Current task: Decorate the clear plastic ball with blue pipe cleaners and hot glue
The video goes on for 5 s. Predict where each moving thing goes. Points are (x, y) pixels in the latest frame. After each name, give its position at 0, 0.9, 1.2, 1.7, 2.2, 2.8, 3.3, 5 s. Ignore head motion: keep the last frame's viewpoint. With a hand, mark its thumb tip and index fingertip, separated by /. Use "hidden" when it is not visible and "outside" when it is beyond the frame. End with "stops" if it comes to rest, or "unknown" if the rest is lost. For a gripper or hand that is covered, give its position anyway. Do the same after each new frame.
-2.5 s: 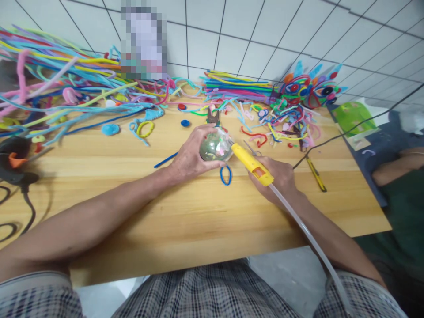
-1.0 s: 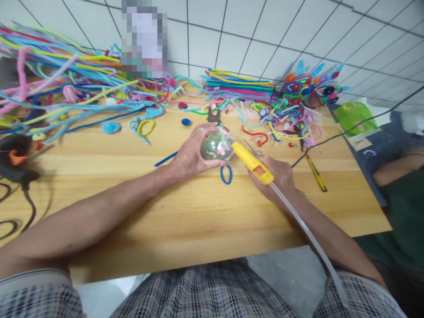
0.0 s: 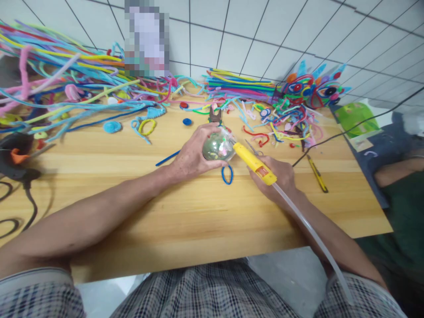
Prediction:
yellow hot glue gun: (255, 164) (255, 162) (255, 163) (255, 163) (255, 161) (257, 162) (255, 163) outside
right hand: (249, 166)/(247, 162) (248, 165)/(248, 160) (248, 166)/(249, 161) (249, 166)/(249, 160) (250, 165)/(249, 160) (250, 165)/(250, 159) (250, 165)/(250, 160) (415, 140)/(377, 145)

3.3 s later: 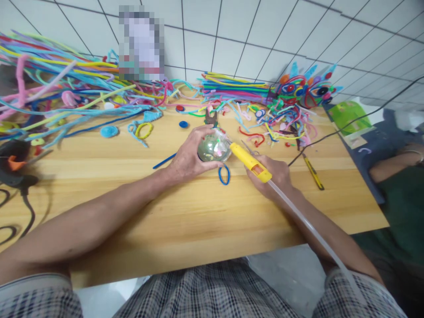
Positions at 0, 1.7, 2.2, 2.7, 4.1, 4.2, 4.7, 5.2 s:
clear plastic ball: (214, 147) (214, 147) (212, 147) (216, 149) (221, 153) (220, 153) (214, 154) (218, 152)
yellow hot glue gun: (251, 163) outside (351, 159) (355, 164) stops
left hand: (221, 165)/(215, 133) (219, 163)/(213, 132) (219, 162)/(213, 132) (221, 164)/(215, 134) (222, 170)/(222, 142) (222, 169)/(221, 142) (222, 165)/(213, 142) (219, 165)/(215, 136)
right hand: (246, 165)/(247, 160) (402, 136)/(368, 142) (338, 156)/(336, 165) (340, 172)/(347, 171) (239, 132)/(240, 140) (259, 127)/(257, 133) (271, 132)/(266, 140) (218, 167)/(224, 138)

